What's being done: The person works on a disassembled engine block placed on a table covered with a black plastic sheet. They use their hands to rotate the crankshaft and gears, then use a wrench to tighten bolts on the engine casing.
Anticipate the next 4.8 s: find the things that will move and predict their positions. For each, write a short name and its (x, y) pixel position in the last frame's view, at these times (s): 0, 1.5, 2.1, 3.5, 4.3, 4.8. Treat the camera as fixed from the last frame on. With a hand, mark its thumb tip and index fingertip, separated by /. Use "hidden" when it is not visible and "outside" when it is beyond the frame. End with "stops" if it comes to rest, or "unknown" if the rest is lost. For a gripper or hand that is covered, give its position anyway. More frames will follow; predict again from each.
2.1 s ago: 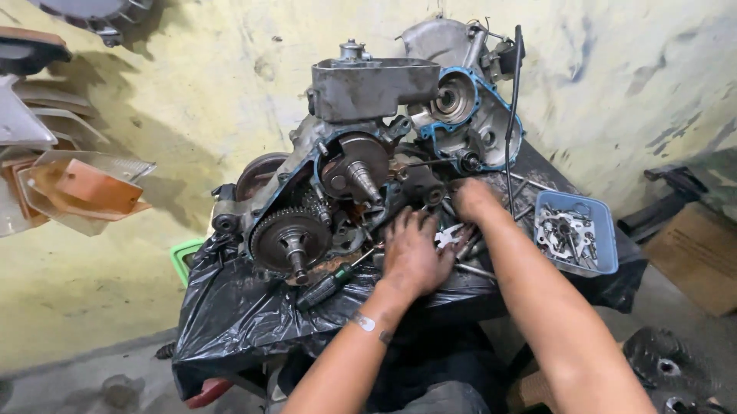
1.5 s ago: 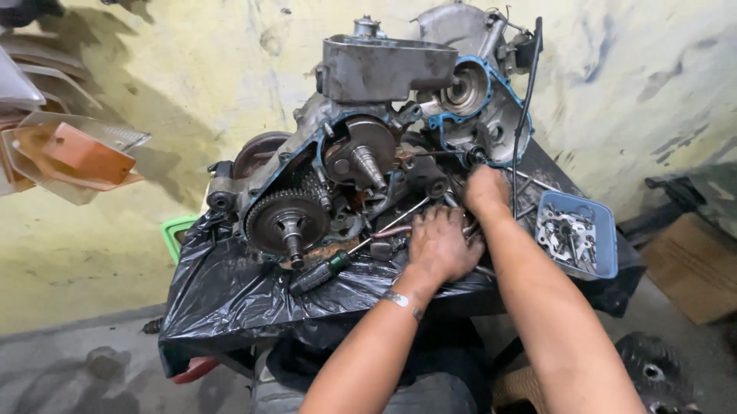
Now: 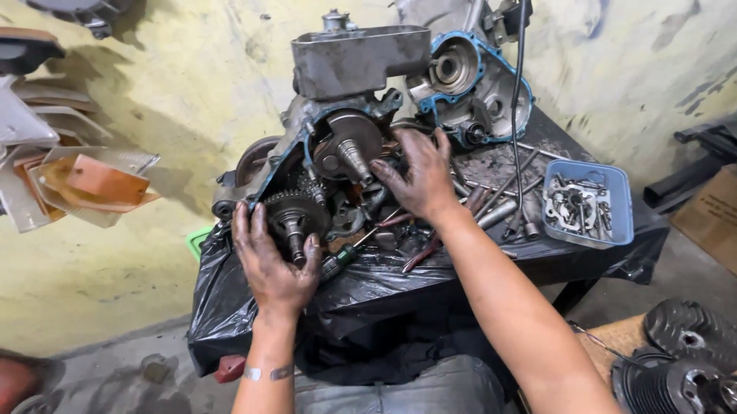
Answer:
open engine block with crankshaft and gears: (334, 155) (327, 155) (328, 157) (320, 166) stops
large green-handled screwdriver: (343, 256) (343, 256) (361, 258) (491, 264) (510, 198) (476, 198)
red-handled pliers: (424, 239) (424, 239) (424, 239) (424, 239) (424, 239) (425, 223)
left hand: (314, 238)/(263, 206) (304, 240)/(255, 207) (307, 245)/(248, 213) (433, 259)/(417, 224) (423, 258)/(416, 237) (417, 243)/(402, 230)
right hand: (373, 168)/(391, 136) (376, 255)/(369, 233) (379, 233)/(376, 226) (504, 270)/(522, 252) (513, 183)/(526, 179) (448, 237)/(429, 223)

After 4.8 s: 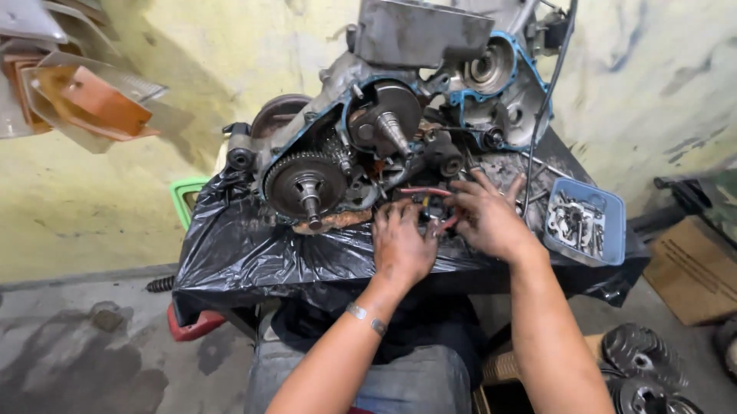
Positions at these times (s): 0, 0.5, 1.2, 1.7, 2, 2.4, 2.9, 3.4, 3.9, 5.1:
large green-handled screwdriver: (527, 189) (506, 184) stops
red-handled pliers: (447, 207) (469, 196) (502, 180) stops
left hand: (435, 225)/(422, 210) (438, 235)/(419, 196) (438, 238)/(429, 212) (455, 233)/(446, 212) (476, 243)/(480, 224) (477, 246)/(480, 229) (478, 249)/(480, 229) (481, 250)/(485, 228) (493, 241)/(472, 205) (425, 239)/(417, 212)
right hand: (464, 226)/(448, 209) (491, 172)/(493, 162) (507, 144)/(504, 132) (483, 211)/(483, 188) (501, 191)/(499, 182) (500, 183)/(491, 181) (494, 197)/(483, 186) (497, 193)/(489, 194) (496, 197)/(492, 191) (488, 204)/(482, 197)

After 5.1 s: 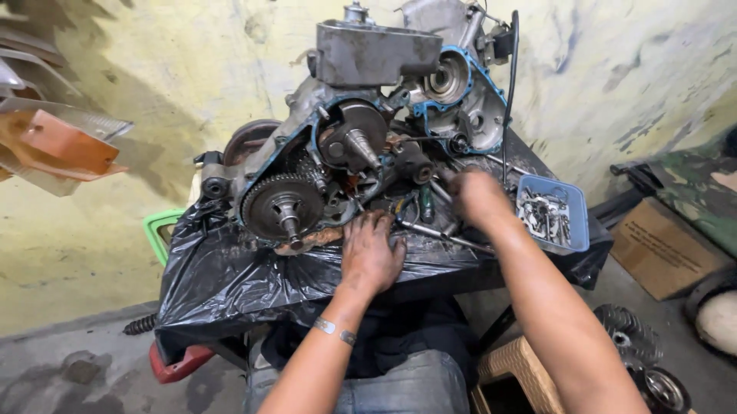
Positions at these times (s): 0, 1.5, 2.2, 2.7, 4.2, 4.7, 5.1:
left hand: (402, 243)/(392, 218) (331, 174)/(300, 130) (337, 186)/(284, 129) (335, 186)/(283, 130) (313, 144)/(302, 123) (315, 124)/(310, 123) (317, 133)/(305, 126)
right hand: (458, 203)/(452, 197) (373, 170)/(395, 131) (396, 174)/(407, 140) (390, 168)/(399, 166) (392, 179)/(396, 180) stops

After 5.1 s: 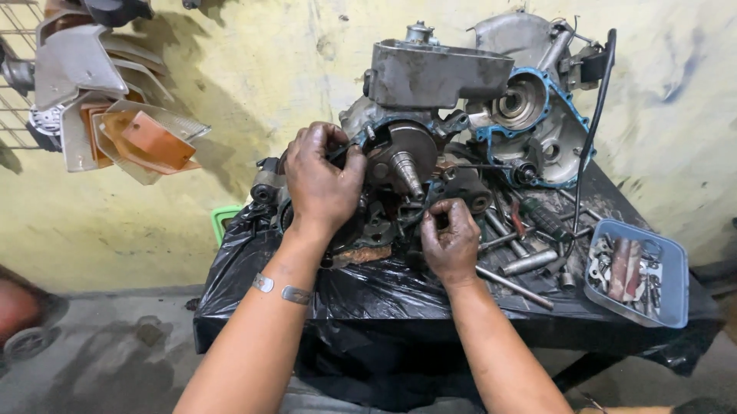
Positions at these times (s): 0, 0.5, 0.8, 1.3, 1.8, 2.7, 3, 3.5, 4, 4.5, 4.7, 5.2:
left hand: (354, 154)/(342, 146) (303, 170)/(305, 162) (265, 200)/(267, 185) (286, 248)/(279, 241) (283, 253)/(284, 253) (277, 254)/(280, 251) (280, 256)/(284, 252) (299, 262)/(294, 263) (329, 280)/(325, 272) (351, 274)/(347, 264) (348, 277)/(348, 261) (349, 277)/(350, 258)
right hand: (432, 213)/(433, 213) (428, 216)/(431, 216) (429, 216)/(434, 214) (429, 215)/(432, 213) (426, 216)/(429, 215) (388, 233)/(393, 231) (391, 232)/(396, 227) (359, 259)/(355, 256) (363, 260)/(365, 258) (357, 258)/(354, 254) (355, 259)/(356, 256) (365, 260)/(356, 248)

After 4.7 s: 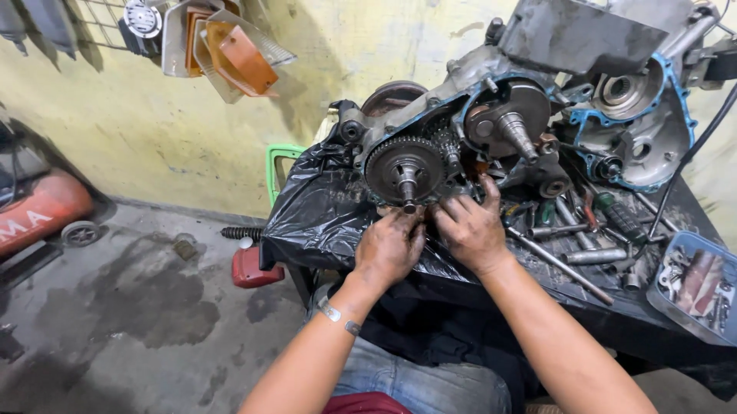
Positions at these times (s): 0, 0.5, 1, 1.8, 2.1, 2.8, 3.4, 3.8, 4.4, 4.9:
left hand: (422, 229)/(423, 214) (424, 229)/(426, 212) (421, 226)/(421, 215) (422, 226)/(421, 216) (422, 226)/(418, 217) (417, 214)/(417, 215) (427, 224)/(425, 214) stops
right hand: (436, 213)/(434, 211) (441, 217)/(436, 203) (429, 213)/(425, 210) (433, 214)/(427, 208) (459, 206)/(457, 204) (436, 213)/(432, 210) (439, 216)/(436, 213) (437, 213)/(439, 213) (431, 212)/(436, 213) (433, 214)/(431, 209)

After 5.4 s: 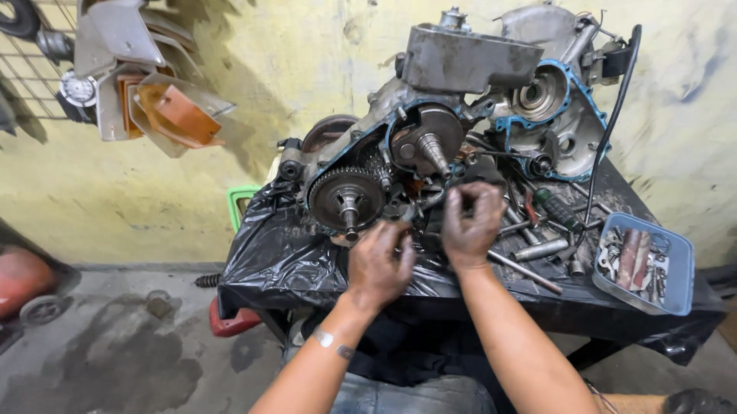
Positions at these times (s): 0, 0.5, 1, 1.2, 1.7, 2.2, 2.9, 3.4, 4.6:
left hand: (405, 239)/(412, 226) (427, 230)/(428, 213) (426, 235)/(429, 212) stops
right hand: (457, 193)/(462, 192) (464, 177)/(470, 176) (470, 183)/(478, 175) (462, 182)/(478, 163) (470, 175)/(474, 162) (459, 179)/(477, 167) (455, 186)/(461, 176) (467, 181)/(473, 180) (472, 174)/(470, 159)

